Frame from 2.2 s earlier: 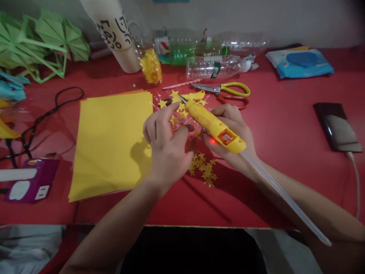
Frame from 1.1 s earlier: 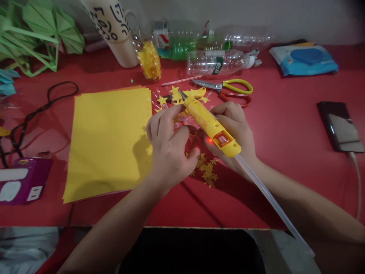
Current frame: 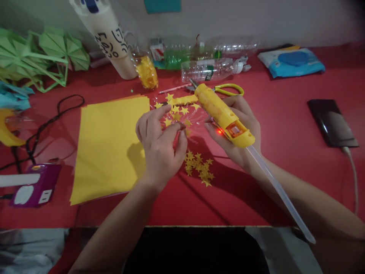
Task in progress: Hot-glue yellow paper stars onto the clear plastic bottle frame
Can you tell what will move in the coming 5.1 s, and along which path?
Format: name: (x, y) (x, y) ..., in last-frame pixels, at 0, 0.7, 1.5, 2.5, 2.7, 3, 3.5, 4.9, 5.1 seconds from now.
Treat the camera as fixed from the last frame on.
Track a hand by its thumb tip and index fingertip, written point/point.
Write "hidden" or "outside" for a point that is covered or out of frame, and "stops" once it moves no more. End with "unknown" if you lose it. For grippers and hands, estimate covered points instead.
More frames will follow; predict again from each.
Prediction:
yellow hot glue gun with glue stick: (224, 116) (236, 98) (237, 117) (256, 116) (262, 114) (262, 113) (262, 113) (228, 156) (227, 154)
left hand: (182, 131)/(186, 131) (145, 136)/(137, 121) (151, 114)/(152, 107) (173, 143)/(172, 148) (163, 140)/(160, 145) (204, 169)/(203, 170) (207, 173)/(203, 171) (203, 163)/(192, 159) (202, 165)/(193, 161)
right hand: (205, 124)/(214, 130) (213, 108)/(214, 103) (218, 125)/(214, 115) (240, 120)/(232, 132) (241, 118)/(233, 132) (243, 117)/(234, 129) (244, 116)/(234, 131) (206, 168)/(216, 166) (208, 162)/(217, 164)

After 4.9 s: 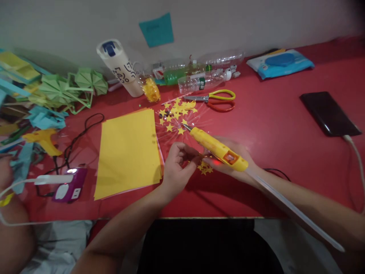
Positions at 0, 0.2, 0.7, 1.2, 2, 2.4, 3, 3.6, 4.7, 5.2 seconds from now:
yellow hot glue gun with glue stick: (218, 149) (217, 147) (217, 151) (225, 147) (218, 152) (218, 152) (218, 152) (217, 153) (229, 143) (218, 147)
yellow paper star: (201, 156) (200, 155) (201, 154) (178, 140) (179, 138) (179, 138) (178, 138) (179, 138) (183, 142) (200, 157)
left hand: (198, 158)/(189, 154) (198, 159)/(189, 156) (200, 157)/(198, 158) (174, 142)/(175, 145) (175, 143)/(176, 145) (176, 143)/(176, 146) (175, 142)/(177, 147) (175, 143)/(177, 147) (181, 145)/(180, 147) (196, 158)/(196, 160)
right hand: (199, 160)/(210, 159) (201, 156)/(210, 157) (203, 156)/(211, 160) (211, 156)/(206, 157) (204, 160)/(202, 163) (203, 160)/(205, 164) (202, 161)/(209, 167) (202, 161)/(206, 165) (205, 152)/(212, 154) (199, 153)/(202, 157)

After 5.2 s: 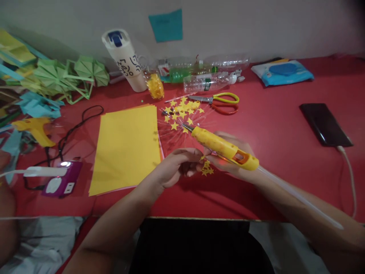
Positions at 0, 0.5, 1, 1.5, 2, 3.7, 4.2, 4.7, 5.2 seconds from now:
yellow hot glue gun with glue stick: (224, 148) (228, 116) (215, 118) (214, 117) (212, 117) (230, 109) (232, 120) (228, 132) (193, 126)
yellow paper star: (204, 158) (201, 142) (199, 128) (199, 128) (199, 127) (196, 128) hidden hidden hidden
left hand: (200, 158)/(200, 160) (193, 132)/(194, 129) (200, 126)/(199, 127) (196, 131)/(200, 128) (199, 131)/(202, 125) (159, 123)/(160, 113) (153, 105)/(161, 104) (235, 168)/(232, 155) (209, 153)/(209, 151)
right hand: (204, 154)/(207, 157) (208, 122)/(213, 121) (202, 123)/(206, 126) (200, 121)/(206, 126) (199, 122)/(205, 126) (214, 115)/(215, 110) (216, 127)/(215, 121) (208, 140)/(201, 129) (235, 131)/(232, 131)

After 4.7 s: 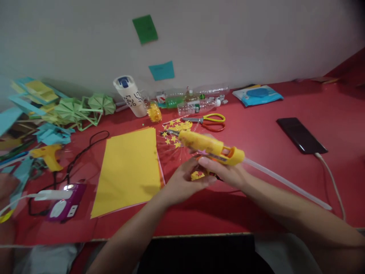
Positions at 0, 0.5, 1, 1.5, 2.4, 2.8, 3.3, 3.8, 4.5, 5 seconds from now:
yellow hot glue gun with glue stick: (210, 148) (185, 145) (184, 145) (184, 142) (234, 137) (233, 139) (231, 139) (222, 150) (223, 153) (221, 156)
left hand: (219, 178)/(218, 167) (198, 167)/(201, 165) (199, 166)/(203, 164) (200, 164)/(203, 160) (193, 177)/(196, 177) (193, 176)/(194, 178) (194, 175)/(195, 178) (201, 161)/(196, 158) (203, 165)/(202, 169) (201, 166)/(201, 172)
right hand: (194, 157)/(190, 148) (213, 148)/(209, 149) (210, 137)/(214, 153) (195, 152)/(201, 148) (218, 146)/(220, 147) (219, 147)/(221, 147) (218, 146)/(217, 147) (208, 160)/(211, 159) (205, 160)/(211, 163) (204, 163)/(208, 164)

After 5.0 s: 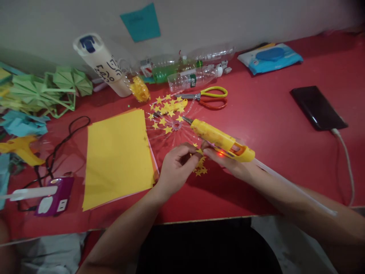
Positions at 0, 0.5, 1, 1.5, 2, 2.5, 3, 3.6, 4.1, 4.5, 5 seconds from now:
yellow hot glue gun with glue stick: (222, 141) (223, 149) (221, 149) (221, 149) (220, 150) (221, 149) (215, 143) (208, 137) (198, 121) (195, 121) (194, 121)
yellow paper star: (200, 152) (175, 136) (176, 137) (176, 136) (176, 136) (176, 137) (181, 141) (188, 148) (184, 138) (182, 131) (181, 132)
left hand: (197, 154)/(197, 161) (173, 139)/(175, 146) (175, 141)/(177, 148) (174, 141)/(177, 148) (174, 141)/(177, 148) (174, 141)/(177, 148) (180, 143)/(181, 150) (186, 152)/(184, 160) (181, 134)/(178, 128) (181, 131)/(180, 129) (179, 131)/(178, 129)
right hand: (200, 150)/(206, 151) (205, 156)/(206, 160) (201, 156)/(205, 159) stops

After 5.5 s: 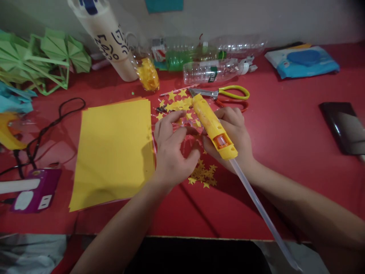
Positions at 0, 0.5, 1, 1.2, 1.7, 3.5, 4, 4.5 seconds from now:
yellow hot glue gun with glue stick: (214, 127) (213, 127) (216, 125) (220, 123) (229, 119) (275, 109) (253, 125) hidden
left hand: (193, 143)/(197, 135) (191, 138)/(195, 136) (187, 132)/(192, 127) (185, 129)/(184, 128) (186, 135)/(183, 136) (158, 132)/(149, 121) (153, 139)/(149, 132) (157, 133)/(160, 130)
right hand: (200, 133)/(205, 139) (198, 135)/(204, 139) (204, 132)/(209, 138) (206, 131)/(211, 137) (212, 127)/(216, 133) (242, 119)/(243, 119) (249, 135)/(258, 135) unknown

